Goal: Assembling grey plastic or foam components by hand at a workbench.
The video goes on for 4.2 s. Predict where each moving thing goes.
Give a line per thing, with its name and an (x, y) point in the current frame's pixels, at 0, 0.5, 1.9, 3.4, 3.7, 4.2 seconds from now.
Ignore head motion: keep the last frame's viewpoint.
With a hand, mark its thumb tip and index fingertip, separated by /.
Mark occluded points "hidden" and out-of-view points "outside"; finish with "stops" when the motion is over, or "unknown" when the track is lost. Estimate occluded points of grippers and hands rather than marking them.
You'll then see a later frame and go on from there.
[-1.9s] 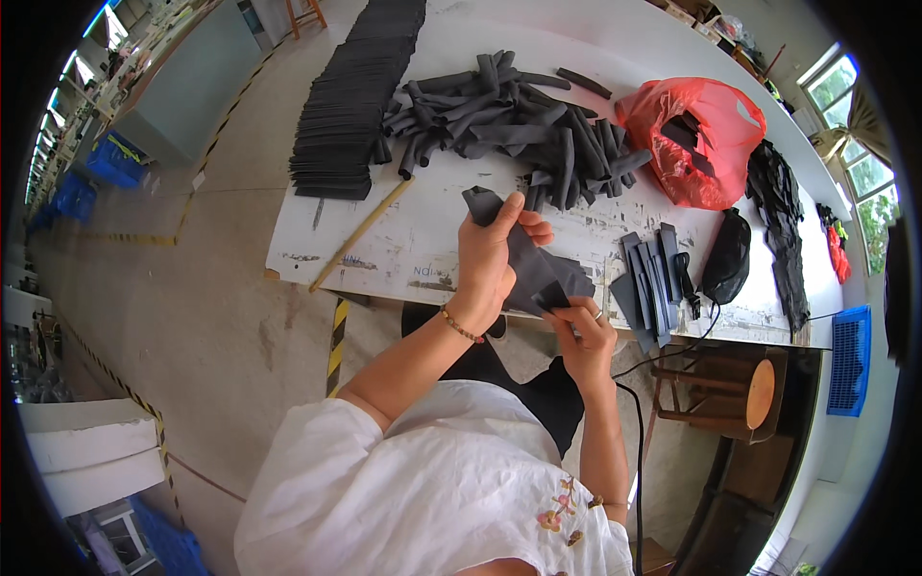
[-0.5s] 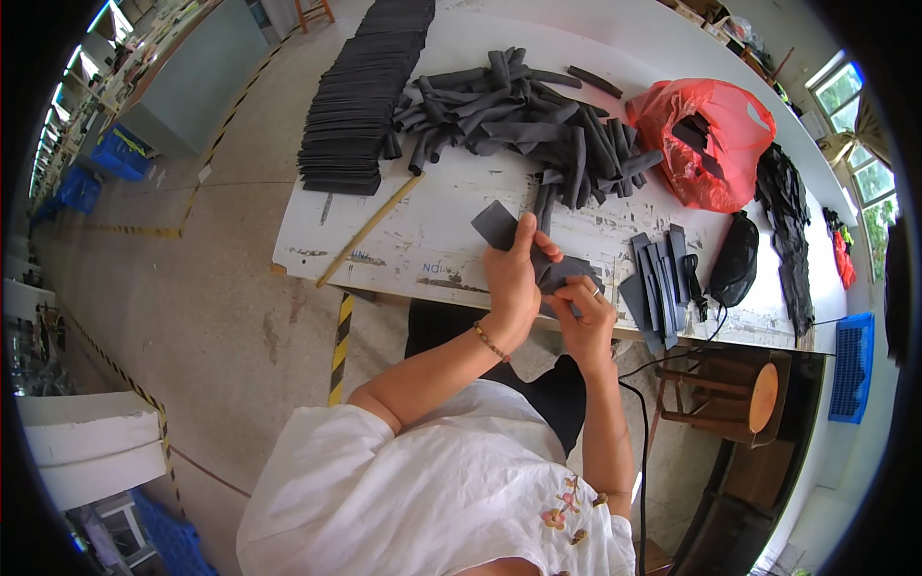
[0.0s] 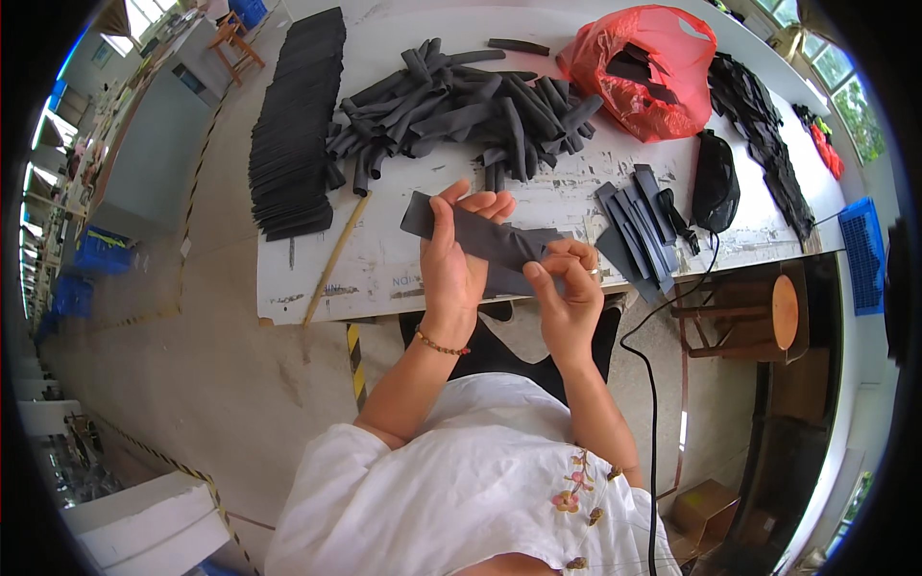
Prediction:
grey fabric sleeve: (473, 233) (404, 211) (515, 235) (544, 256) (552, 260) (524, 312)
left hand: (423, 198)/(461, 179) (368, 192)/(401, 175) (515, 256)/(515, 266) (515, 278)/(509, 285) (527, 298)/(527, 302) (485, 295)/(482, 289)
right hand: (536, 260)/(548, 259) (581, 257)/(573, 262) (555, 270)/(549, 262) (548, 252)/(545, 253) (557, 253)/(549, 247) (559, 305)/(556, 300)

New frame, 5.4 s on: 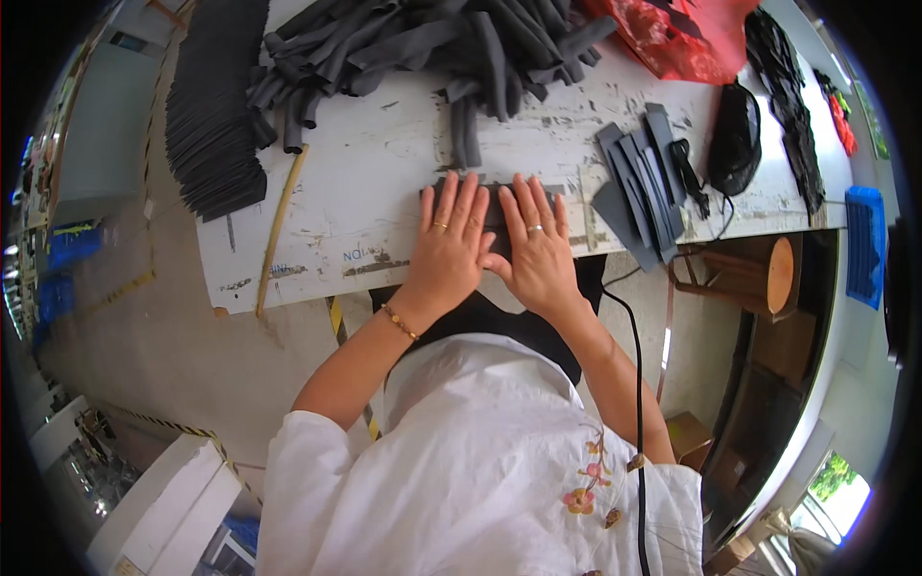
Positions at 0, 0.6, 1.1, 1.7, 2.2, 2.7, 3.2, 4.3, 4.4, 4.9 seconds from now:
grey fabric sleeve: (493, 239) (473, 248) stops
grey fabric sleeve: (464, 132) (464, 132) (411, 140) (405, 141) (408, 144) (400, 161) (417, 171) (396, 175) stops
dark flat insert strip: hidden hidden (629, 150) (612, 155) (518, 216) (491, 221) (503, 210) (492, 208) (484, 211) (479, 225)
left hand: (486, 237)/(481, 190) (446, 119)/(427, 120) (402, 137)/(407, 135) (401, 136)/(412, 129) (412, 153)/(419, 132) (407, 141)/(412, 139) (429, 158)/(430, 146) (444, 177)/(426, 137) (444, 179)/(429, 133) (451, 165)/(466, 149)
right hand: (477, 261)/(507, 193) (658, 166)/(660, 162) (632, 169)/(634, 169) (615, 174)/(633, 158) (519, 249)/(534, 225) (511, 251)/(509, 214) (522, 230)/(513, 203) (492, 229)/(498, 189) (485, 234)/(496, 189) (479, 241)/(494, 211)

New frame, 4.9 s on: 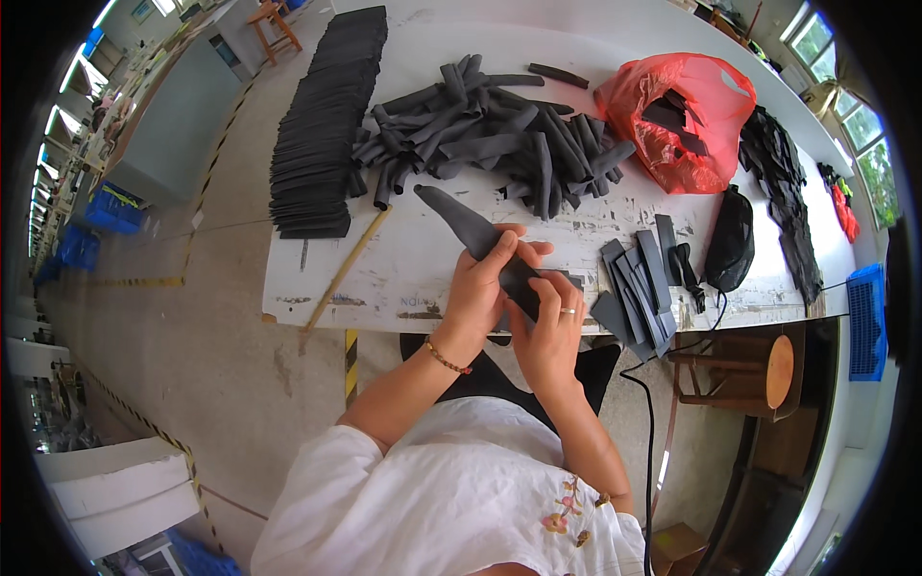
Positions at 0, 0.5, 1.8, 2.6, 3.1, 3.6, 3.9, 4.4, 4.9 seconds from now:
grey fabric sleeve: (475, 235) (486, 247) (497, 260) (498, 264) (497, 265) (482, 262) (458, 236) (504, 250) (517, 265)
left hand: (513, 237)/(523, 229) (526, 257)/(540, 257) (509, 250)/(531, 245) (484, 219)/(507, 221) (478, 219)/(506, 215) (425, 212)/(458, 201) (406, 192)/(439, 174) (491, 248)/(492, 251) (483, 235)/(485, 238)
right hand: (519, 303)/(537, 277) (527, 317)/(535, 300) (537, 312)/(543, 307) (531, 320)/(536, 316) (532, 310)/(544, 307) (566, 275)/(555, 277) (534, 291)/(535, 268) (571, 286)/(571, 269) (570, 281)/(571, 275)

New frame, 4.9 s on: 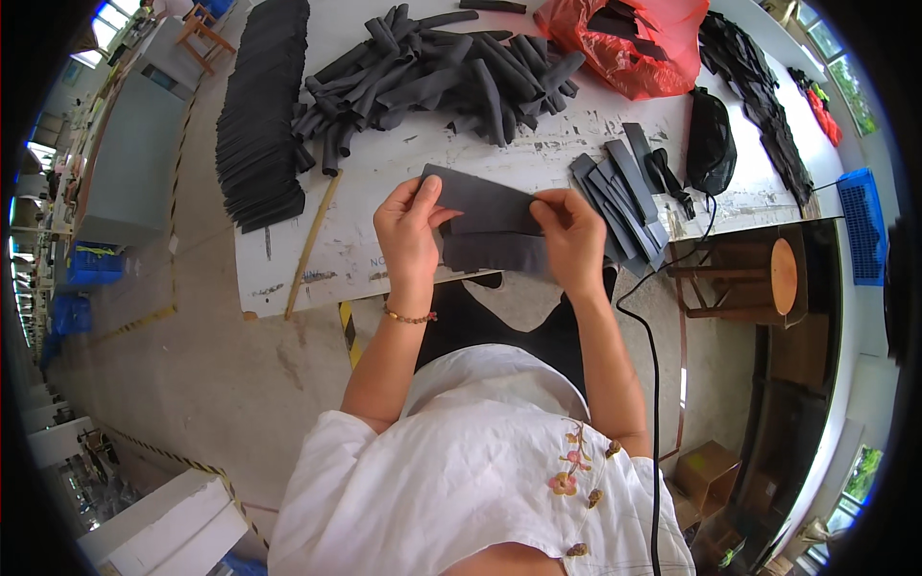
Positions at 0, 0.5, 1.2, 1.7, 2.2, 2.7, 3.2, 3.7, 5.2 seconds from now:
grey fabric sleeve: (483, 200) (506, 218) (497, 217) stops
grey fabric sleeve: (490, 101) (490, 101) (490, 101) (479, 112) (426, 138) (416, 146) (431, 146) (449, 150) (446, 189)
dark flat insert strip: hidden hidden (621, 164) (616, 168) (610, 150) (629, 168) (543, 187) (509, 188) hidden
left hand: (434, 175)/(439, 178) (460, 190)/(446, 182) (497, 119)/(486, 117) (473, 120)/(471, 125) (432, 136)/(441, 137) (434, 157)/(441, 144) (437, 146)/(448, 143) (457, 155)/(468, 149) (464, 173)/(491, 168)
right hand: (539, 205)/(540, 198) (565, 213)/(570, 205) (624, 178)/(630, 177) (617, 184)/(619, 183) (625, 168)/(631, 154) (609, 180)/(633, 172) (547, 212)/(560, 171) (524, 210)/(519, 180) (507, 244)/(512, 233)

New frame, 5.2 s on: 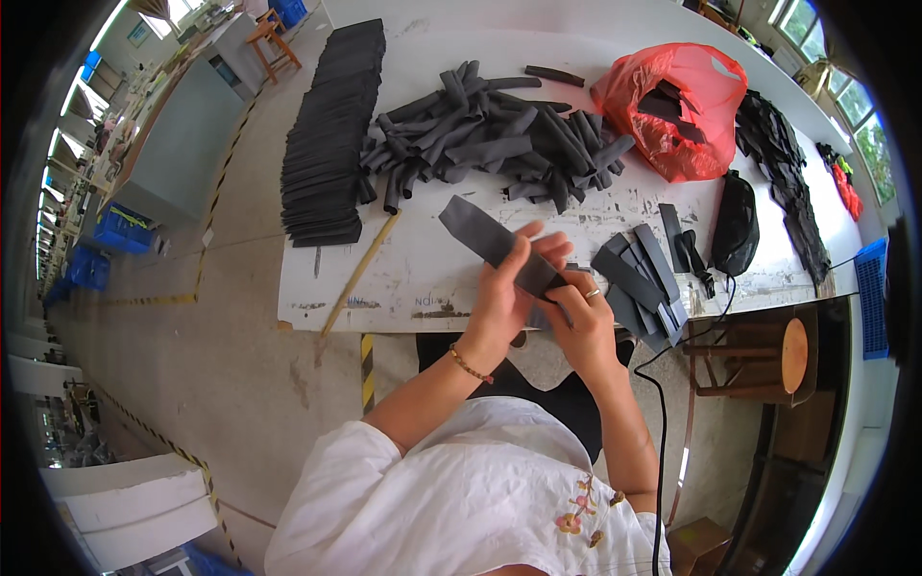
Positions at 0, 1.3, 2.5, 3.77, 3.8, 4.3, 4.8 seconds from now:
grey fabric sleeve: (500, 246) (454, 225) (537, 255) (535, 312) stops
grey fabric sleeve: (493, 148) (493, 148) (493, 148) (493, 148) (493, 148) (508, 130) (457, 206)
dark flat insert strip: hidden hidden hidden hidden hidden (617, 300) (549, 267)
left hand: (520, 234)/(543, 233) (454, 208)/(482, 193) (500, 225)/(511, 222) (463, 190)/(457, 183) (461, 168)/(455, 162) (505, 155)/(505, 142) (459, 208)/(465, 211)
right hand: (546, 304)/(553, 294) (582, 277)/(583, 279) (569, 279)/(559, 283) (629, 290)/(641, 275) (631, 289)/(644, 272) (637, 285)/(637, 276) (549, 300)/(572, 282)

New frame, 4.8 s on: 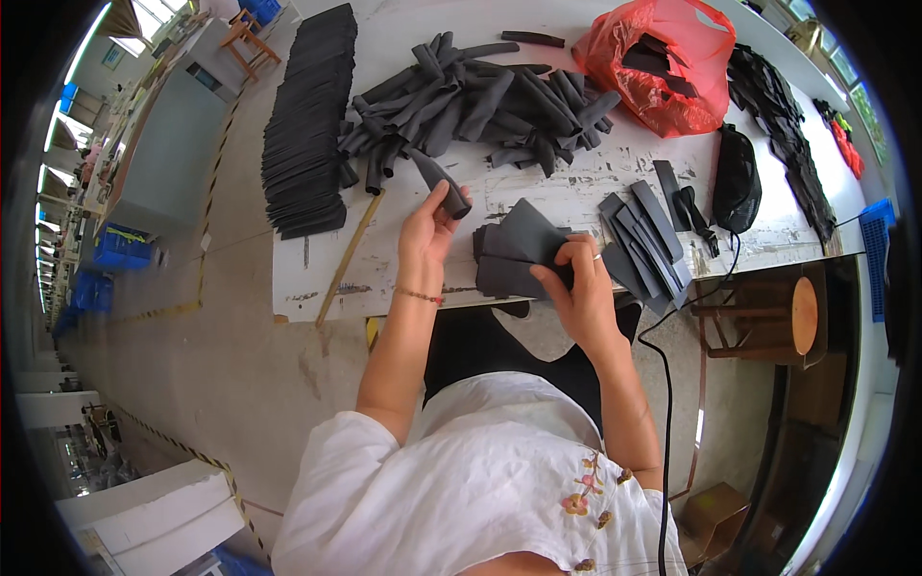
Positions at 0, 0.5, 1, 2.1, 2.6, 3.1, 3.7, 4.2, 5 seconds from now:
grey fabric sleeve: (438, 181) (442, 192) (455, 198) (447, 209) (462, 215) (481, 219) (481, 219) (476, 222) (504, 235)
dark flat insert strip: (536, 235) (526, 250) (524, 243) (512, 255) (520, 255) hidden hidden hidden hidden
left hand: (440, 183)/(448, 186) (454, 186)/(462, 184) (462, 191)/(473, 189) (492, 210)/(514, 216) (504, 216)/(530, 215) (497, 200)/(518, 191) (492, 198)/(511, 187) (468, 200)/(498, 177) (437, 197)/(447, 194)
right hand: (539, 269)/(561, 248) (531, 277)/(543, 245) (541, 269)/(541, 238) (511, 282)/(516, 257) (520, 274)/(525, 257) (541, 270)/(546, 262) (538, 272)/(543, 264) (539, 240)/(541, 247) (545, 262)/(556, 247)

